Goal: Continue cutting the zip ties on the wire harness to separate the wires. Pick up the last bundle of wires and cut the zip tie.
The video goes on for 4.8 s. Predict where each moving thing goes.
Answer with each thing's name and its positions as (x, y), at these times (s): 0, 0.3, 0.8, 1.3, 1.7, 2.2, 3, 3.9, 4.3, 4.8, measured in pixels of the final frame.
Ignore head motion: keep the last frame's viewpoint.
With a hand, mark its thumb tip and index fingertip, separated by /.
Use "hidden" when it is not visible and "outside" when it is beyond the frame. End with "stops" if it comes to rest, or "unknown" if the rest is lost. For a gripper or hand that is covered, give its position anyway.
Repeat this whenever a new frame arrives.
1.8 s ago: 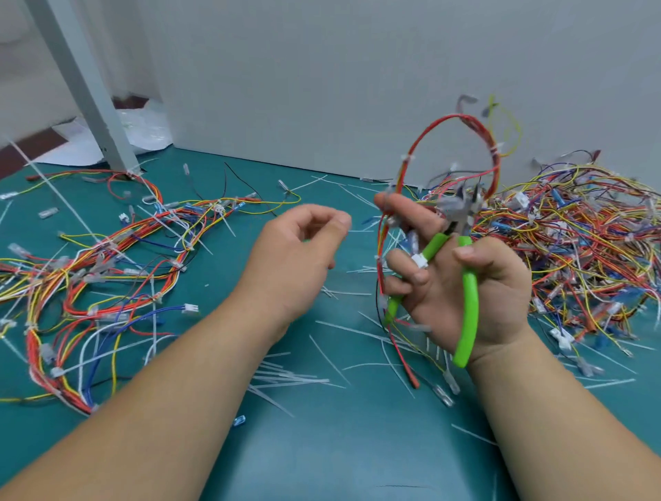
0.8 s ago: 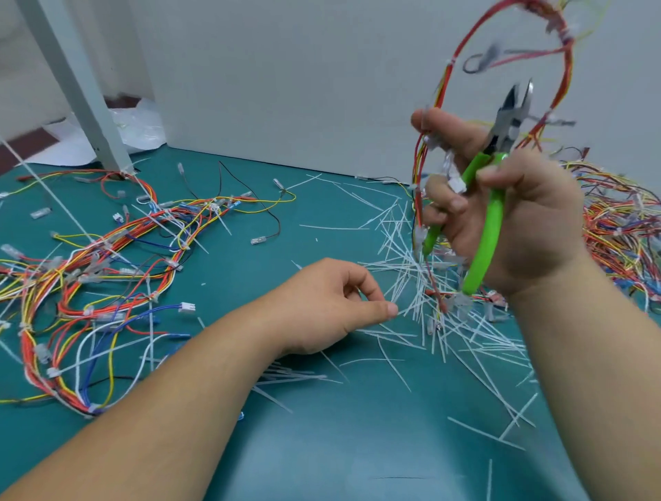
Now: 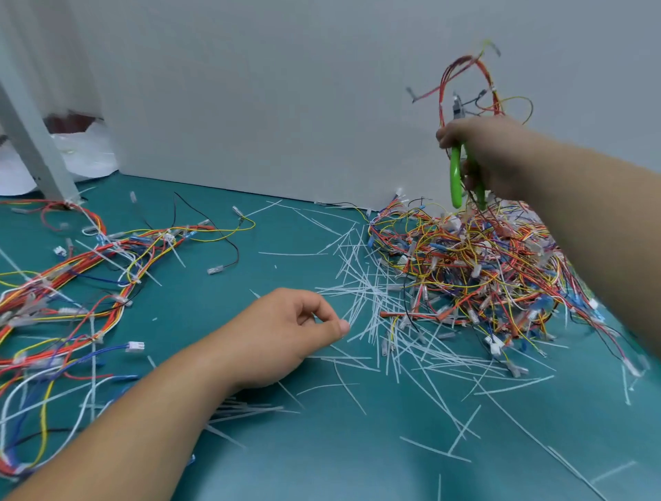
green-handled wire cutters: (462, 155) (471, 224) (506, 145) (547, 76) (433, 68) (335, 285) (318, 285) stops
red and yellow wire harness: (462, 62) (445, 161) (448, 160) (450, 171) (429, 172) stops
multicolored zip-tied wire harness: (15, 320) (15, 320) (15, 320) (15, 320) (15, 320) (15, 320) (15, 320) (15, 320) (89, 367) (84, 323)
multicolored zip-tied wire harness: (124, 269) (124, 269) (124, 269) (124, 269) (124, 269) (124, 269) (120, 278) (186, 321) (111, 282) (111, 282)
left hand: (349, 321)/(337, 333) (351, 322)/(337, 334) (349, 321)/(335, 335) (352, 322)/(336, 337) (354, 322)/(337, 337) (371, 361)/(343, 386) (158, 242)/(145, 239) (252, 265)/(265, 246) (173, 260)/(178, 255) (214, 170)/(188, 205)
right hand: (441, 142)/(442, 150) (443, 207)/(460, 204) (502, 133)/(482, 143) (533, 49)/(540, 60) (409, 93)/(432, 58) (330, 254)/(330, 245) (295, 276)/(295, 278) (303, 284)/(273, 255) (304, 283)/(279, 256) (302, 290)/(275, 243)

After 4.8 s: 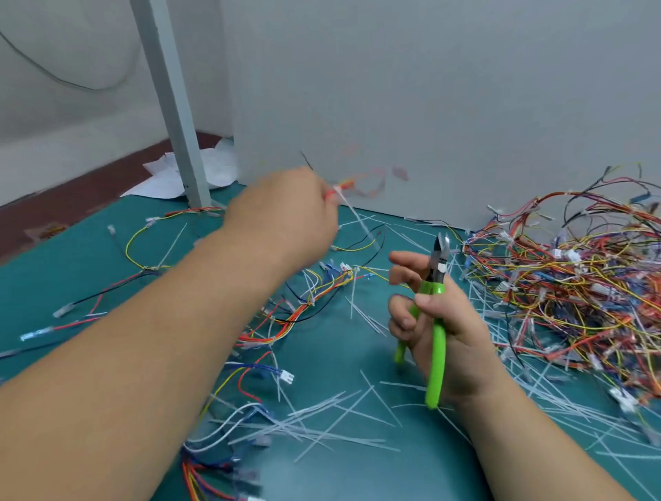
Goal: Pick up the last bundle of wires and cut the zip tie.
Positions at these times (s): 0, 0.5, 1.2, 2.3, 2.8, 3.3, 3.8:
green-handled wire cutters: (431, 300) (473, 264) (457, 280) (427, 284) (456, 286) (463, 284) (468, 285)
multicolored zip-tied wire harness: (248, 310) (356, 251) (308, 241) (459, 246) (471, 254) (448, 275) (456, 273)
left hand: (338, 187)/(314, 217) (350, 276)/(314, 178) (338, 178)/(350, 198) (410, 279)/(403, 263) (400, 322)/(392, 303) (365, 267)/(366, 277) (354, 237)/(359, 274)
right hand: (414, 306)/(387, 258) (451, 265)/(426, 213) (437, 271)/(428, 223) (427, 248)/(436, 235) (464, 243)/(464, 234) (462, 248)/(455, 245) (465, 249)/(437, 229)

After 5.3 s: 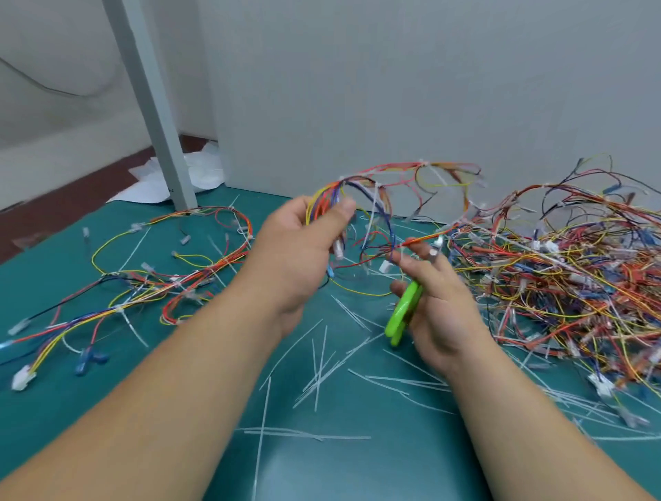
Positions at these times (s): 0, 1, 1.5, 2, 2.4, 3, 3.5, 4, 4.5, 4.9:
green-handled wire cutters: (413, 291) (422, 275) (417, 283) (426, 299) (445, 294) (456, 294) (411, 291) (436, 286) (413, 291) (435, 283)
multicolored zip-tied wire harness: (362, 181) (349, 239) (352, 240) (398, 233) (405, 234) (416, 237) (367, 263) (373, 269) (351, 265) (342, 258)
left hand: (348, 194)/(347, 218) (356, 269)/(367, 265) (359, 256)/(370, 239) (375, 291)/(374, 255) (341, 245)/(327, 273) (345, 263)/(325, 269) (319, 247)/(324, 254) (343, 244)/(339, 296) (350, 268)/(353, 273) (333, 253)/(338, 264)
right hand: (394, 256)/(402, 245) (381, 277)/(410, 238) (391, 266)/(401, 265) (410, 266)/(414, 256) (439, 258)/(448, 252) (453, 260)/(463, 263) (383, 301)/(389, 267) (405, 284)/(422, 260) (378, 307)/(391, 269) (411, 271)/(419, 255)

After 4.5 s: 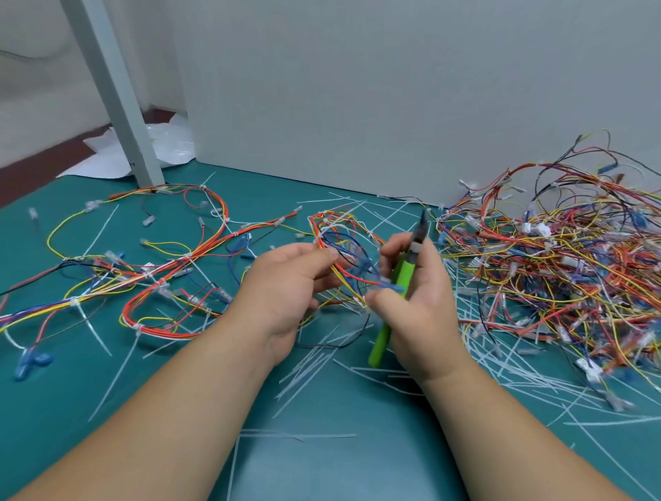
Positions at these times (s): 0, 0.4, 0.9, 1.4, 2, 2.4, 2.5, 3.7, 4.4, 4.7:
green-handled wire cutters: (404, 277) (427, 267) (401, 269) (364, 269) (364, 273) (365, 274) (371, 270) (354, 278) stops
multicolored zip-tied wire harness: (336, 248) (326, 240) (323, 246) (321, 235) (332, 236) (328, 225) (327, 226) (336, 221) (334, 220) (340, 221)
left hand: (335, 251)/(338, 257) (315, 235)/(321, 247) (309, 245)/(317, 247) (329, 246)/(324, 245) (327, 239)/(345, 235) (319, 234)/(323, 223) (319, 234)/(322, 222) (327, 237)/(333, 222) (327, 232)/(333, 217) (334, 237)/(343, 223)
right hand: (366, 294)/(380, 252) (402, 254)/(410, 236) (358, 277)/(379, 233) (336, 291)/(354, 252) (338, 281)/(344, 251) (356, 271)/(341, 266) (357, 267)/(343, 248) (350, 275)/(327, 263) stops

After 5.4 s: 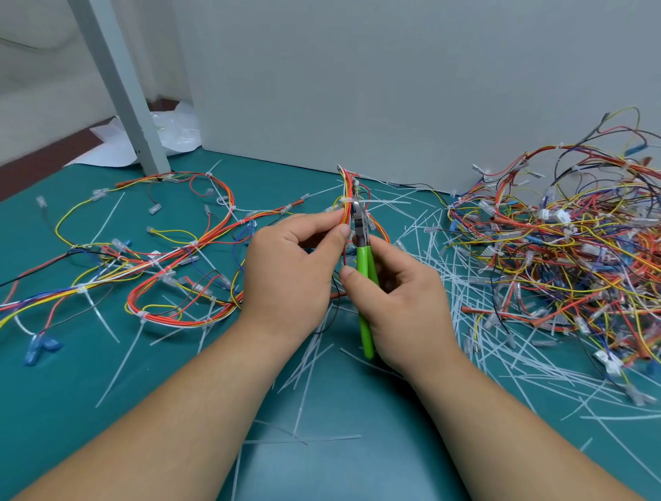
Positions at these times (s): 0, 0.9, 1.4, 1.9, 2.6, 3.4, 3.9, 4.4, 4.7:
green-handled wire cutters: (365, 263) (398, 246) (394, 252) (408, 243) (398, 249) stops
multicolored zip-tied wire harness: (348, 209) (349, 207) (358, 214) (366, 209) (333, 210) (348, 201) (349, 202) (355, 204) (355, 204)
left hand: (344, 226)/(349, 206) (341, 223)/(349, 208) (363, 237)/(352, 238) (363, 239)/(355, 242) (335, 226)/(341, 220) (342, 223)/(363, 221) (345, 225)/(359, 225) (348, 228)/(359, 220) (349, 227)/(354, 216)
right hand: (344, 268)/(342, 254) (387, 248)/(366, 228) (387, 254)/(359, 227) (415, 237)/(367, 216) (402, 245)/(355, 225) (408, 235)/(337, 243) (397, 239)/(338, 240) (405, 240)/(349, 239) (398, 238)/(348, 239)

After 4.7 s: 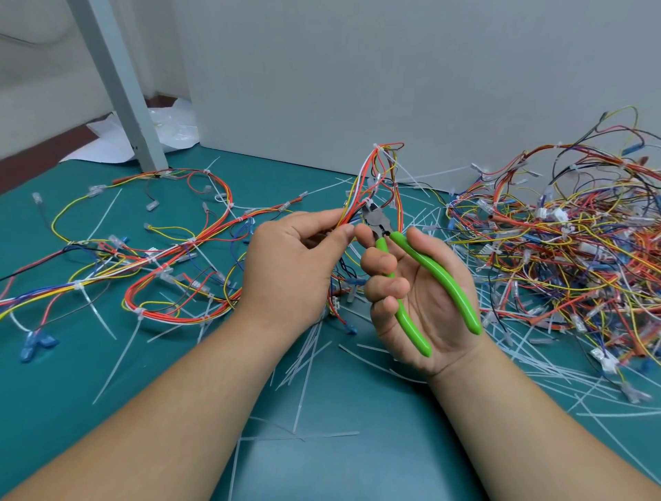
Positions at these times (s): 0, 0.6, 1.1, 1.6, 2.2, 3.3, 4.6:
green-handled wire cutters: (393, 248) (406, 244) (418, 237) (416, 238) (397, 268) (406, 260) (371, 262)
multicolored zip-tied wire harness: (353, 201) (343, 200) (359, 221) (366, 226) (370, 231) (362, 226) (321, 226)
left hand: (348, 224)/(352, 214) (339, 223)/(345, 208) (367, 246)/(374, 221) (361, 259)/(379, 208) (335, 220)/(349, 210) (370, 246)/(368, 240) (319, 203)/(338, 208)
right hand: (397, 235)/(346, 236) (411, 228)/(372, 223) (427, 221)/(376, 207) (418, 224)/(370, 212) (378, 269)/(364, 215) (397, 254)/(370, 215) (356, 272)/(346, 253)

